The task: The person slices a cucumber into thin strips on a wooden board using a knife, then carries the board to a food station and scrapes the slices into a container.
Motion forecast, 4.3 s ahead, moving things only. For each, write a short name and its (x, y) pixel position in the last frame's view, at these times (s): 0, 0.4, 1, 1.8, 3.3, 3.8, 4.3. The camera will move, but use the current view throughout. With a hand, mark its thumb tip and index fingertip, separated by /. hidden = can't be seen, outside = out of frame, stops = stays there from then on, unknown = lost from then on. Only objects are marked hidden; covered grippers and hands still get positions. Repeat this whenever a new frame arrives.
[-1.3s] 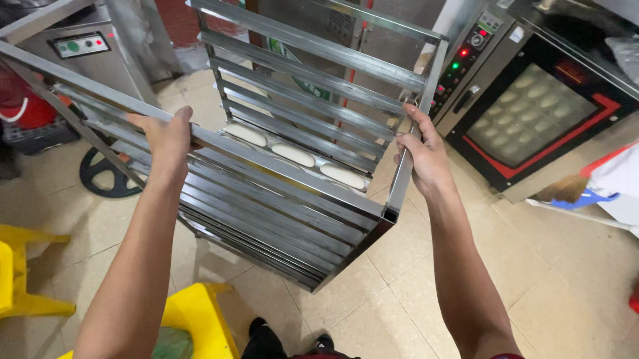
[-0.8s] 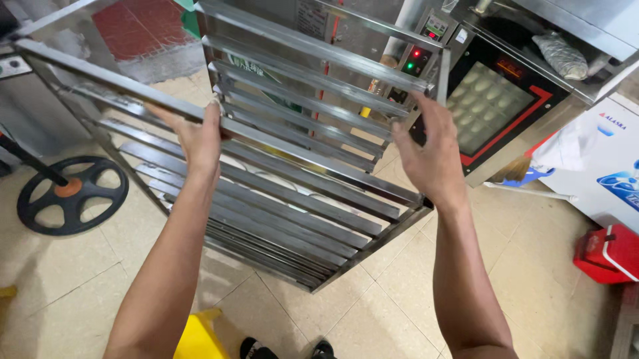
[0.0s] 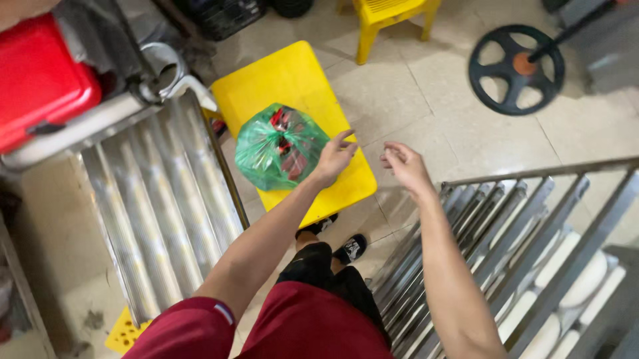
filled green plastic bag: (281, 148) (281, 148) (286, 104) (285, 123) outside outside outside
left hand: (357, 146)/(353, 130) (287, 153)/(285, 147) (267, 139)/(264, 133) (258, 142)/(254, 137) outside outside outside
right hand: (386, 153)/(383, 145) (317, 131)/(318, 127) (303, 95)/(306, 93) (281, 117)/(295, 116) outside outside unknown

